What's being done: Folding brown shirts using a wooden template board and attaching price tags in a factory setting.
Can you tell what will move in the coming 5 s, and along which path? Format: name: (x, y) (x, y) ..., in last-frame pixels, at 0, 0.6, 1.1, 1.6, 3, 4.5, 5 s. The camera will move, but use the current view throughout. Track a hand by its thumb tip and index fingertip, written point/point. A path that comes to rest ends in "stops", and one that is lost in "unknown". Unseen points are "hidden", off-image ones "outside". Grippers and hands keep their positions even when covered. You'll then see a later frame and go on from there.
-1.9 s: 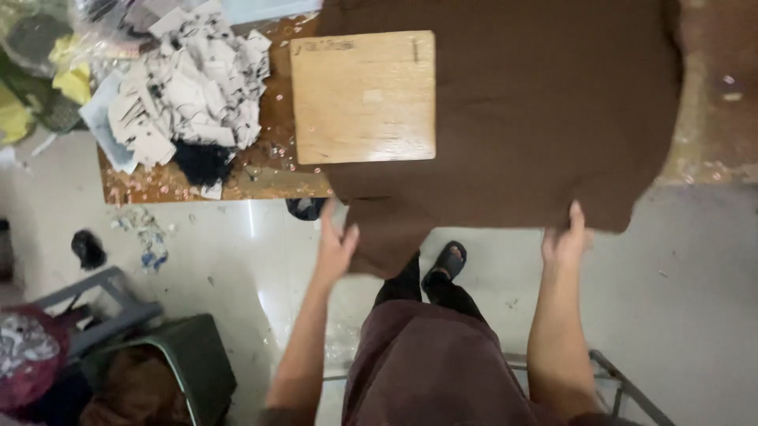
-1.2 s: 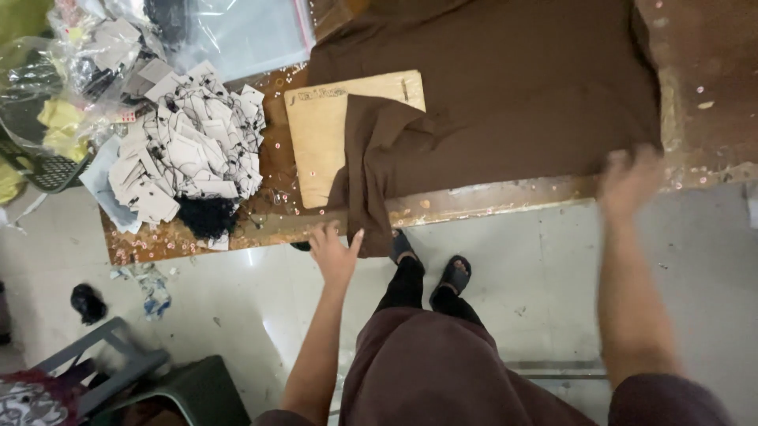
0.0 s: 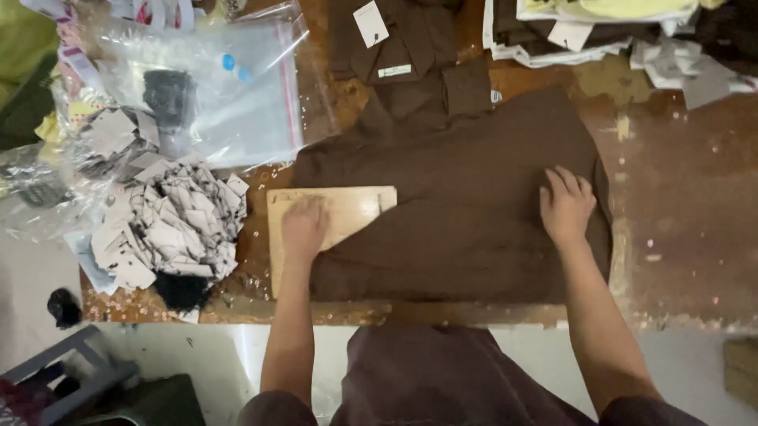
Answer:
brown shirt: (456, 207) (451, 223) (439, 242) (438, 254) (440, 261) (444, 261) (430, 274)
left hand: (326, 208)/(318, 213) (341, 215)/(336, 207) (338, 248)/(340, 236) (324, 247)/(334, 253) (410, 283)/(401, 259) (585, 339)/(585, 301) (522, 325)/(497, 323)
right hand: (546, 189)/(548, 173) (567, 202)/(568, 201) (415, 171)/(420, 135) (472, 341)/(455, 341) (442, 228)/(452, 203) (563, 237)/(565, 213) (562, 273)/(535, 265)

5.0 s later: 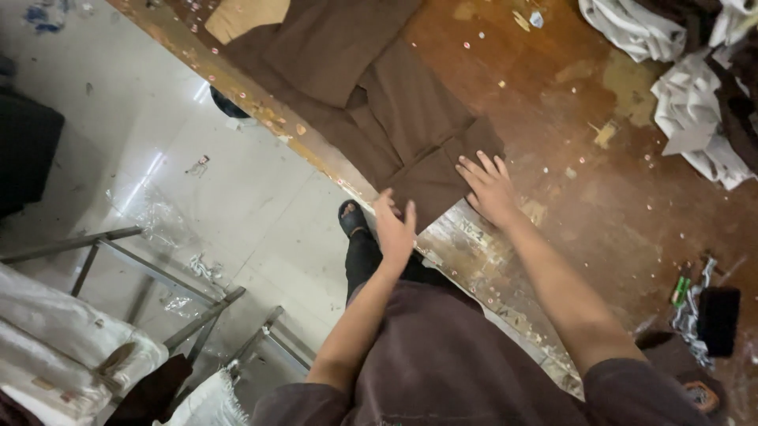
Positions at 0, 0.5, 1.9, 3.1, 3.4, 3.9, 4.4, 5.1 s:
brown shirt: (367, 101) (317, 39) (304, 34) (296, 3) outside outside outside outside
wooden template board: (246, 14) (246, 14) (350, 132) (509, 133) stops
left hand: (409, 204)/(389, 190) (347, 112)/(356, 113) (272, 115)/(268, 112) (245, 47)/(245, 51) (215, 4)/(216, 11) outside outside outside
right hand: (473, 193)/(458, 166) (378, 58)/(378, 48) (368, 44)/(367, 31) (284, 14)/outside outside outside outside outside

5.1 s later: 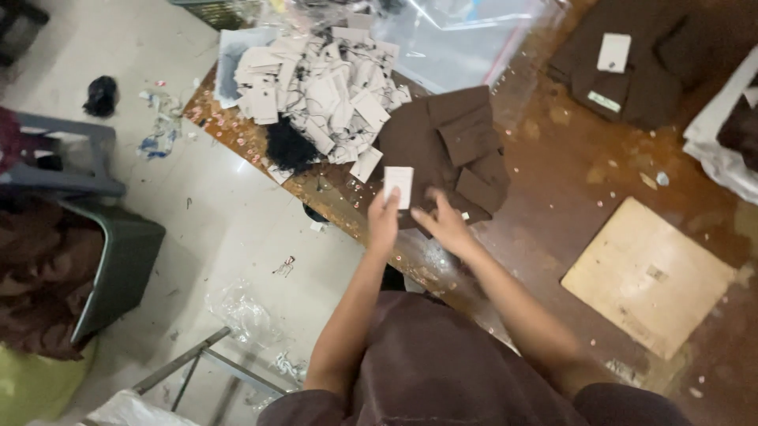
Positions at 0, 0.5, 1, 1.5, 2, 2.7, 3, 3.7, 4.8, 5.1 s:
brown shirt: (448, 154) (444, 159) (475, 203) (482, 210) (478, 207) (476, 206) (479, 211) (483, 209) (488, 217) (482, 210)
white price tag: (398, 187) (557, 226) (577, 238) (577, 248) (578, 245) (531, 282) (529, 286) hidden hidden hidden
left hand: (398, 192)/(400, 189) (402, 210)/(386, 207) (446, 262)/(433, 260) (468, 261)/(463, 259) (330, 257)/(321, 253) (488, 270)/(485, 267) (494, 275)/(493, 274) (482, 251)/(482, 250) (496, 278)/(502, 259) (498, 288)/(508, 272)
right hand: (409, 211)/(423, 192) (515, 166)/(518, 172) (533, 228)/(541, 228) (539, 243)/(546, 241) (540, 245)/(547, 239) (485, 273)/(483, 273) (486, 268)/(483, 269) (491, 288)/(497, 274) (504, 293)/(505, 294) (496, 273)/(494, 270)

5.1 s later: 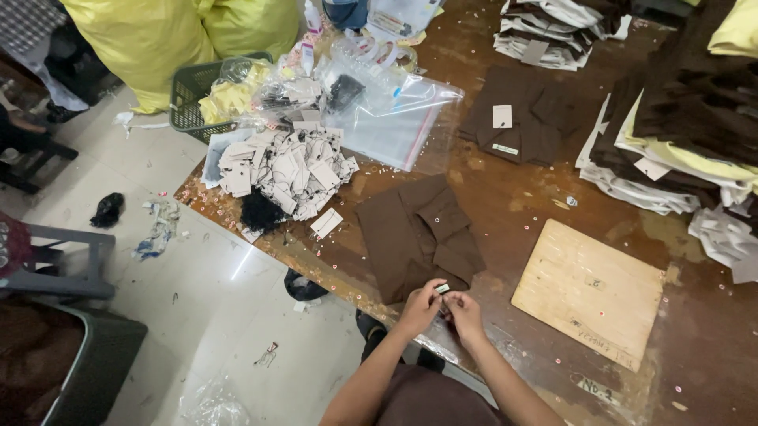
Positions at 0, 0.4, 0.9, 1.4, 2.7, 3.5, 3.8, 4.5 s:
brown shirt: (419, 237) (420, 239) (419, 239) (420, 237) (423, 237) (433, 199) (434, 196) (451, 244)
white price tag: hidden (446, 325) (447, 323) (446, 317) (395, 307) (424, 204) (431, 203) (431, 203)
left hand: (440, 300)/(446, 283) (435, 295)/(441, 277) (437, 295)/(443, 278) (442, 290)/(442, 280) (418, 327)/(419, 295) (409, 243)/(413, 230) (426, 246)/(415, 226) (415, 242)/(395, 233)
right hand: (446, 296)/(445, 295) (444, 297)/(442, 293) (442, 296)/(441, 293) (446, 292)/(443, 292) (447, 297)/(451, 272) (446, 262)/(452, 233) (446, 261)/(452, 233) (482, 267)/(499, 274)

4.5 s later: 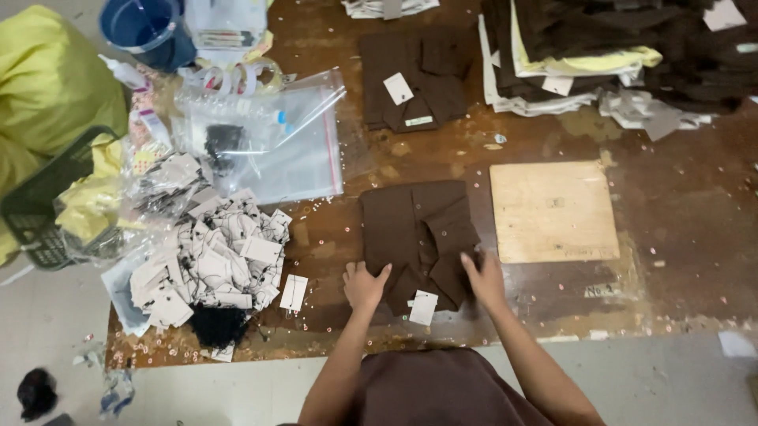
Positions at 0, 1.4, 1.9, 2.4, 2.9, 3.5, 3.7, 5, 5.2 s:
brown shirt: (419, 243) outside outside outside outside hidden hidden hidden hidden
white price tag: (423, 308) outside outside (672, 0) (672, 0) hidden hidden hidden hidden
left hand: (390, 266)/(363, 264) outside outside outside (551, 268)/(547, 244) outside outside outside outside
right hand: (462, 255)/(478, 249) outside outside outside (589, 277)/(593, 263) outside outside outside outside

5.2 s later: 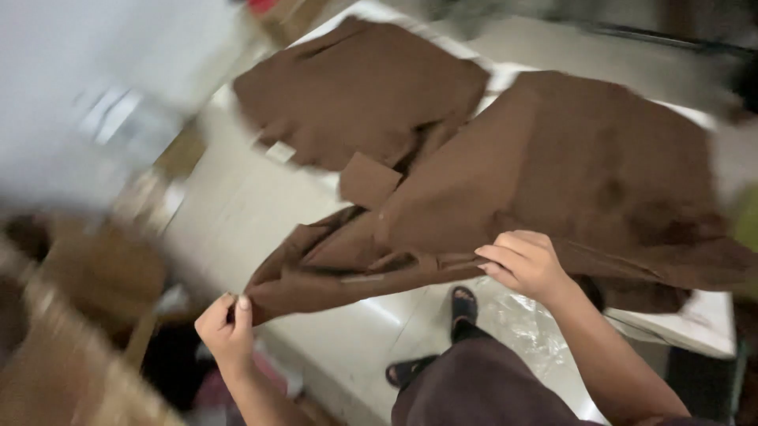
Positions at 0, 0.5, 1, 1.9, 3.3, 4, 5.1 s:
brown shirt: (486, 207) outside outside outside outside outside outside
left hand: (241, 295)/(238, 319) outside outside outside outside outside outside
right hand: (482, 257)/(481, 253) (232, 409)/(235, 406) (76, 346)/(62, 355) outside outside outside outside

